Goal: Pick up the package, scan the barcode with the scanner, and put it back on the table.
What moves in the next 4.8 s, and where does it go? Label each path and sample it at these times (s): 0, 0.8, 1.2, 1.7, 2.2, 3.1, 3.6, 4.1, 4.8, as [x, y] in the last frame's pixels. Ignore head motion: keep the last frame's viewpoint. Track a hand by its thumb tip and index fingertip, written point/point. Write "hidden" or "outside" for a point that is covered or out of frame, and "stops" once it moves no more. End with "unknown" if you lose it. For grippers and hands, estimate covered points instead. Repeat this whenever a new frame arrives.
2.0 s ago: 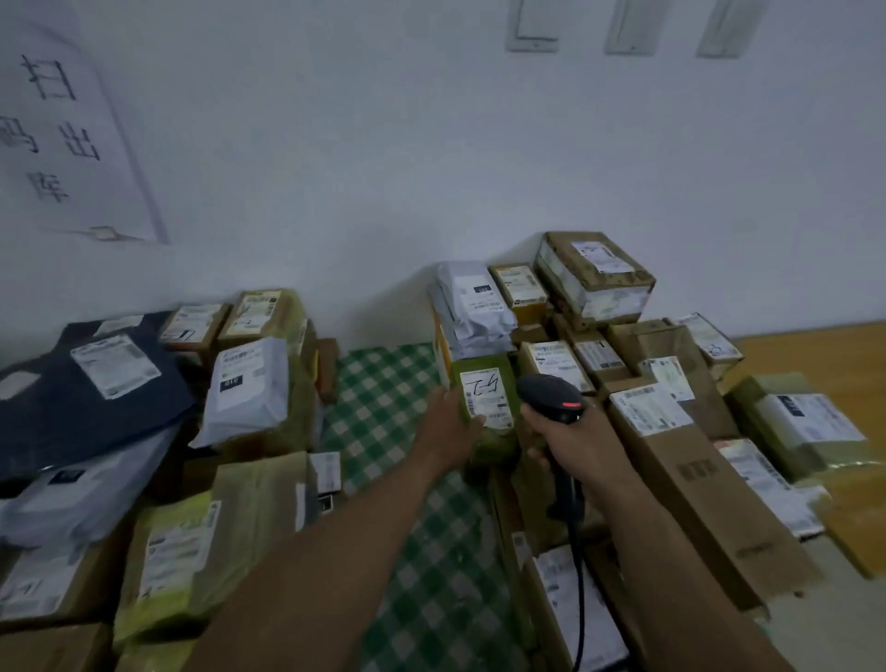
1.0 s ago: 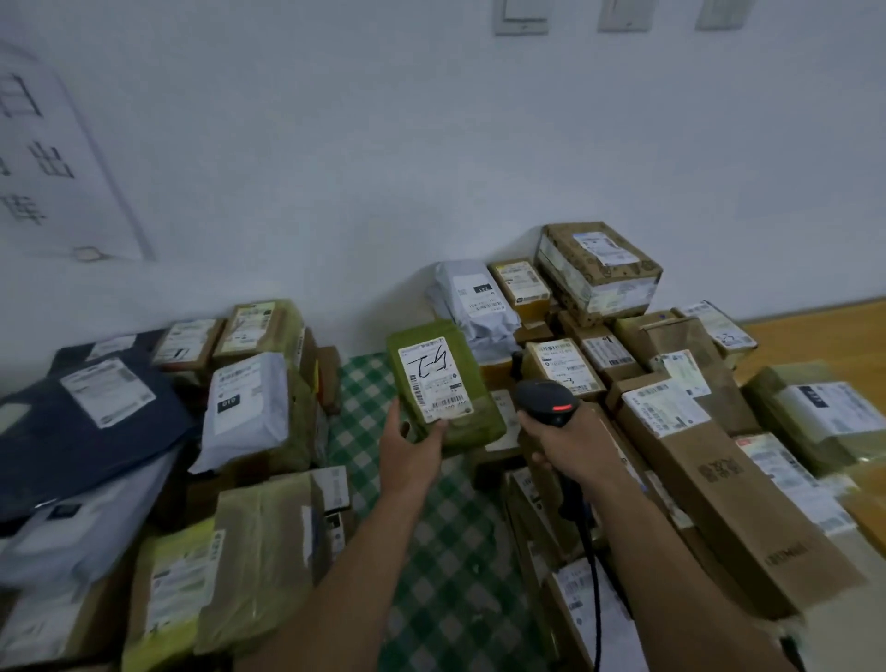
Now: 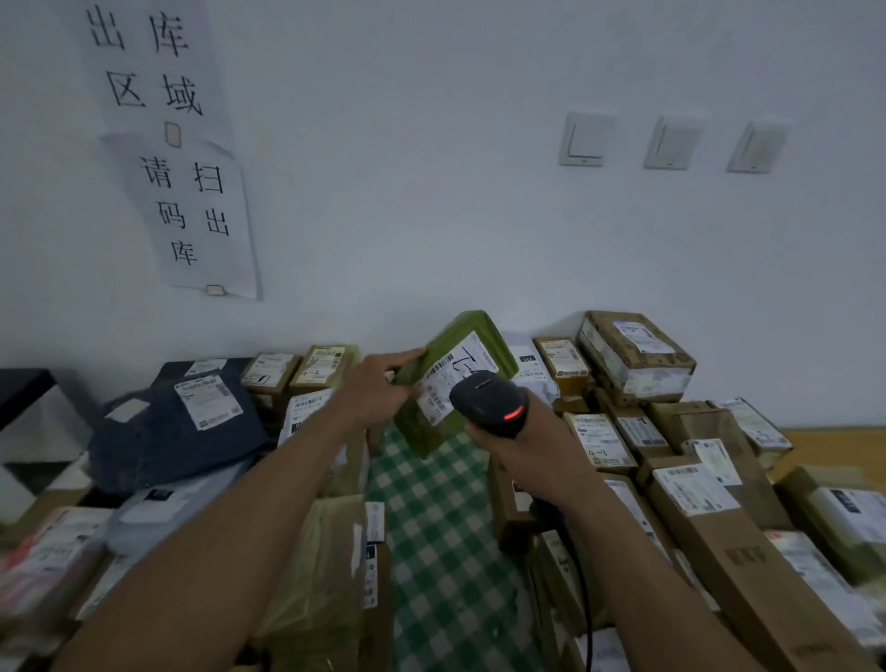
black barcode scanner: [498, 418] [487, 411] [500, 374] [483, 392] [495, 403] [563, 395] [569, 381] [569, 379] [540, 376]
green tape-wrapped package: [451, 380] [419, 382] [431, 386] [424, 425] [423, 428] [416, 422] stops
gray mailer bag marked 231: [526, 367] [526, 367] [526, 367] [526, 367] [526, 367] [517, 363] [516, 352] [508, 344] [431, 313]
left hand: [423, 389]/[425, 345] [394, 376]/[401, 345] [419, 389]/[410, 374] [415, 433]/[404, 423] [459, 451]/[419, 426] [511, 365]/[505, 366] [489, 356]/[488, 360] [468, 357]/[471, 336] [426, 343]/[391, 309]
right hand: [464, 424]/[480, 395] [462, 420]/[469, 402] [475, 372]/[480, 368] [464, 397]/[465, 392] [475, 405]/[478, 402] [544, 390]/[548, 395] [550, 367]/[559, 364] [540, 370]/[558, 360] [506, 371]/[524, 356]

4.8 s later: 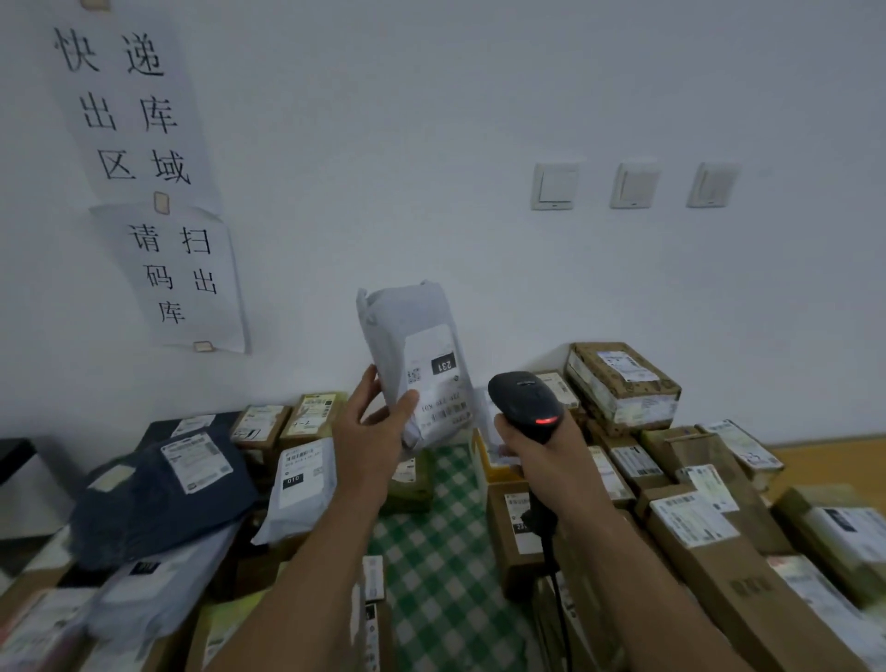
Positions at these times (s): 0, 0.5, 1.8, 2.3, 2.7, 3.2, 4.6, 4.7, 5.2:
black barcode scanner: [529, 420] [480, 449] [492, 424] [497, 431] [522, 428] [546, 429] [552, 440] [549, 441] [499, 452]
gray mailer bag marked 231: [418, 364] [392, 357] [421, 431] [404, 431] [403, 429] [396, 436] stops
gray mailer bag marked 010: [490, 420] [490, 420] [490, 420] [490, 420] [490, 420] [501, 416] [462, 402] [456, 399] [418, 399]
left hand: [415, 394]/[379, 362] [392, 381]/[369, 360] [406, 445]/[401, 441] [422, 468]/[403, 450] [442, 461]/[419, 442] [491, 439]/[494, 442] [450, 432]/[429, 408] [445, 433]/[422, 406] [416, 430]/[396, 413]
right hand: [495, 417]/[512, 400] [448, 454]/[453, 436] [471, 422]/[476, 417] [477, 430]/[479, 423] [503, 425]/[508, 423] [524, 424]/[529, 426] [520, 451]/[532, 426] [518, 443]/[531, 421] [470, 453]/[472, 445]

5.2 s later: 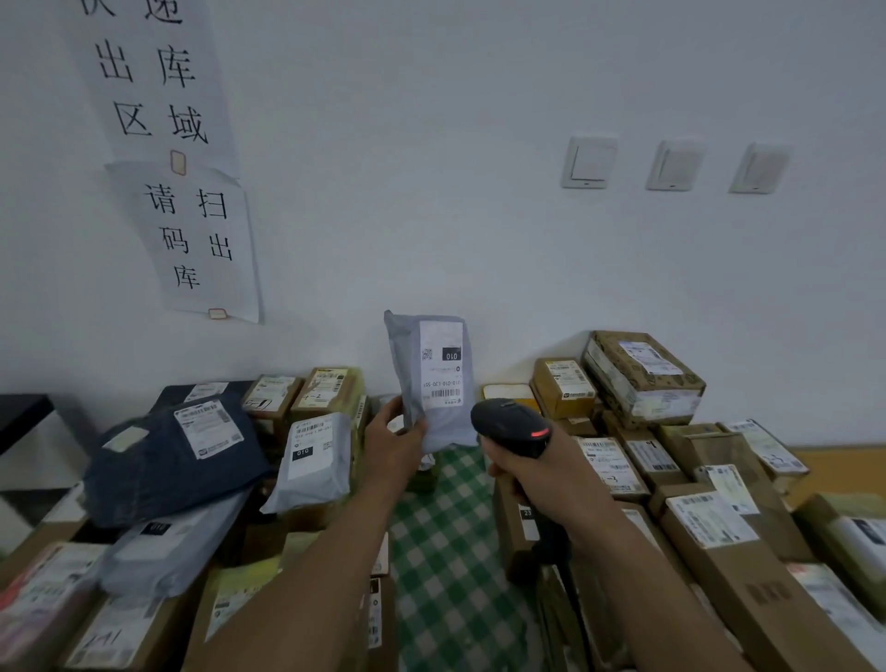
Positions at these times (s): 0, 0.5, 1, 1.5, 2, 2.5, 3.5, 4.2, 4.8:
black barcode scanner: [518, 439] [495, 443] [500, 427] [486, 416] [510, 419] [580, 466] [585, 480] stops
gray mailer bag marked 010: [433, 380] [417, 381] [405, 377] [405, 407] stops
brown cardboard box marked 231: [518, 527] [518, 527] [518, 527] [518, 527] [518, 527] [532, 513] [505, 511] [494, 568] [478, 530]
left hand: [430, 411]/[410, 392] [416, 418]/[395, 397] [395, 394]/[393, 384] [393, 419]/[382, 402] [423, 445]/[416, 421] [526, 499]/[504, 487] [526, 495]/[478, 503] [512, 582]/[474, 537] [490, 537]/[442, 502]
right hand: [487, 439]/[490, 430] [464, 444]/[469, 430] [475, 425]/[480, 409] [465, 416]/[468, 407] [489, 417]/[493, 412] [555, 462]/[556, 459] [563, 475]/[564, 470] [556, 478]/[559, 470] [562, 479]/[563, 476]

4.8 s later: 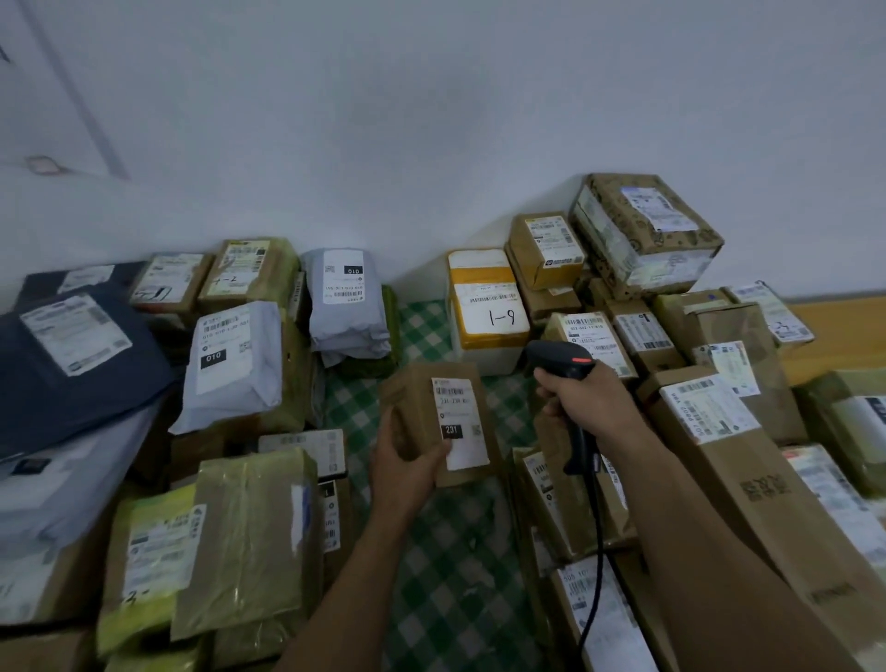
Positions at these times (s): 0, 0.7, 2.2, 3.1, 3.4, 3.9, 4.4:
black barcode scanner: [563, 373] [539, 430] [537, 444] [497, 392] [491, 395] [503, 403] [603, 601]
brown cardboard box marked 231: [442, 423] [413, 359] [449, 409] [412, 400] [398, 395] [377, 395] [374, 416]
left hand: [453, 440]/[397, 401] [450, 409]/[349, 326] [445, 444]/[409, 391] [461, 414]/[389, 381] [448, 420]/[397, 381] [431, 423]/[390, 389] [504, 564]/[495, 516]
right hand: [540, 374]/[542, 369] [490, 430]/[492, 406] [498, 450]/[501, 414] [470, 393]/[479, 375] [463, 395]/[469, 374] [476, 399]/[482, 381] [558, 587]/[563, 564]

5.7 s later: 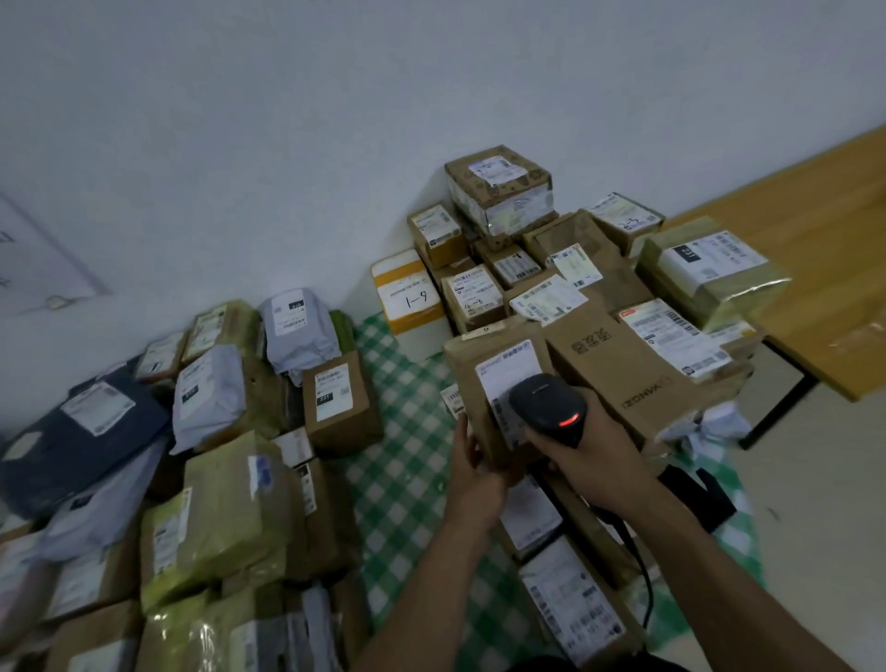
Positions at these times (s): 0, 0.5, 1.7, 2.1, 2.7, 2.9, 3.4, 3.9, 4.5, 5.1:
black barcode scanner: [554, 420] [522, 410] [454, 412] [431, 389] [419, 371] [419, 375] [459, 376] [528, 430] [537, 457] [506, 413]
taped brown box with blue-edged label: [504, 388] [460, 380] [368, 381] [340, 376] [314, 364] [319, 366] [304, 377] stops
small flat box with white label: [526, 514] [526, 514] [526, 514] [526, 514] [526, 514] [526, 514] [526, 514] [518, 495] [467, 482] [442, 429]
left hand: [539, 454]/[481, 410] [495, 446]/[422, 399] [407, 422]/[325, 405] [340, 393]/[328, 393] [318, 372]/[273, 375] [362, 373]/[330, 364] [375, 393]/[345, 376] [527, 512]/[468, 475] [469, 500]/[437, 479] [462, 467]/[375, 419]
right hand: [527, 434]/[553, 390] [496, 432]/[510, 383] [428, 434]/[428, 408] [407, 407]/[411, 380] [401, 391]/[405, 384] [402, 392]/[406, 383] [436, 389]/[440, 378] [503, 442]/[506, 436] [507, 469]/[509, 444] [482, 431]/[487, 399]

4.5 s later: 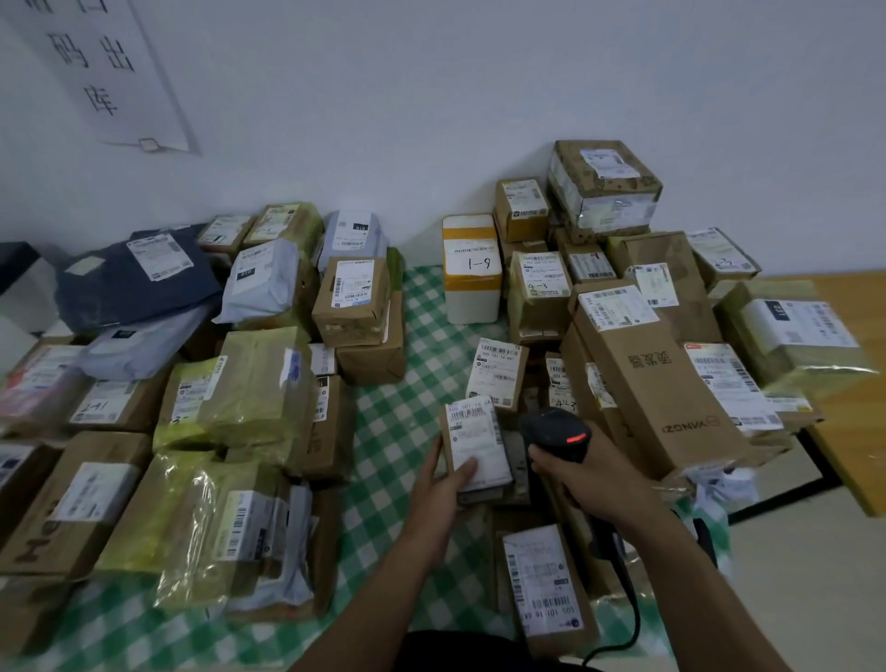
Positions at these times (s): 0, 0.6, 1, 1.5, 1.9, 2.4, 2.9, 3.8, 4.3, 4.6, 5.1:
black barcode scanner: [561, 445] [549, 394] [535, 382] [517, 373] [506, 368] [496, 380] [491, 391] [522, 394] [552, 410] [558, 407] [554, 399]
small flat box with white label: [475, 446] [476, 388] [444, 358] [441, 351] [438, 352] [391, 376] [391, 403] [363, 387] [369, 395] stops
left hand: [478, 461]/[452, 432] [486, 427]/[421, 355] [460, 396]/[399, 334] [458, 388]/[401, 325] [452, 389]/[396, 323] [406, 403]/[347, 362] [390, 420]/[370, 393] [401, 410]/[389, 379] [488, 391]/[481, 385] [482, 408]/[482, 395] [489, 436]/[441, 381]
right hand: [529, 445]/[536, 424] [522, 401]/[534, 375] [506, 389]/[509, 372] [488, 381]/[501, 346] [478, 380]/[492, 339] [468, 389]/[483, 359] [464, 400]/[485, 373] [498, 401]/[506, 381] [529, 418]/[535, 398] [530, 406]/[546, 385] [526, 406]/[544, 373]

